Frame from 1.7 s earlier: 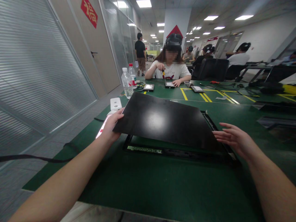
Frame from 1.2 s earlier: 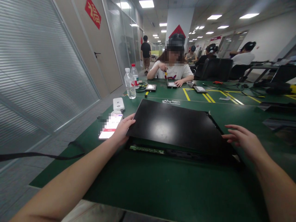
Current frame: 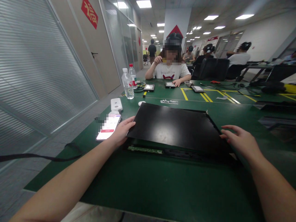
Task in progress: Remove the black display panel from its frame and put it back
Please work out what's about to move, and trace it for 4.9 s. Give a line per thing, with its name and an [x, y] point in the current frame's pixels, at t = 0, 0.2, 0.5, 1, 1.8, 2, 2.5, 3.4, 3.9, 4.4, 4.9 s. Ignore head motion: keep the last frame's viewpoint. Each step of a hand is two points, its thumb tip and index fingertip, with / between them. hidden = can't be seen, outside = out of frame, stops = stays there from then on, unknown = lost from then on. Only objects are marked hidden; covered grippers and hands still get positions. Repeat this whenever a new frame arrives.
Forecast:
left hand: [136, 124]/[140, 116] [138, 124]/[141, 116] [138, 124]/[141, 117] [139, 124]/[141, 116] [138, 125]/[141, 116] [138, 125]/[141, 117] [137, 124]/[140, 116] [137, 128]/[139, 124] stops

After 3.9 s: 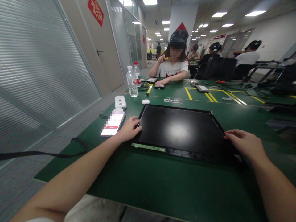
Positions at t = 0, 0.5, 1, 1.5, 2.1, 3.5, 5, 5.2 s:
left hand: [141, 127]/[142, 123] [141, 127]/[142, 123] [141, 127]/[142, 123] [141, 127]/[141, 123] [142, 128]/[142, 124] [138, 142]/[145, 133] [144, 141]/[147, 133] [144, 141]/[148, 134]

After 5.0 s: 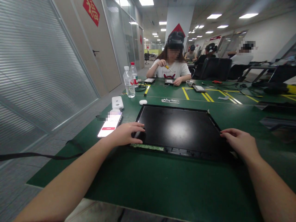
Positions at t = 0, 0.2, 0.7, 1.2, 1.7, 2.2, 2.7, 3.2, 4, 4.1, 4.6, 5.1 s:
left hand: [141, 142]/[145, 133] [141, 142]/[145, 134] [142, 131]/[142, 127] [135, 125]/[139, 122] [135, 126]/[140, 123] [135, 126]/[138, 118] [134, 126]/[138, 124] [136, 121]/[138, 115] [140, 123]/[133, 115] [140, 124]/[133, 115] [139, 119]/[139, 114] [140, 122]/[141, 114]

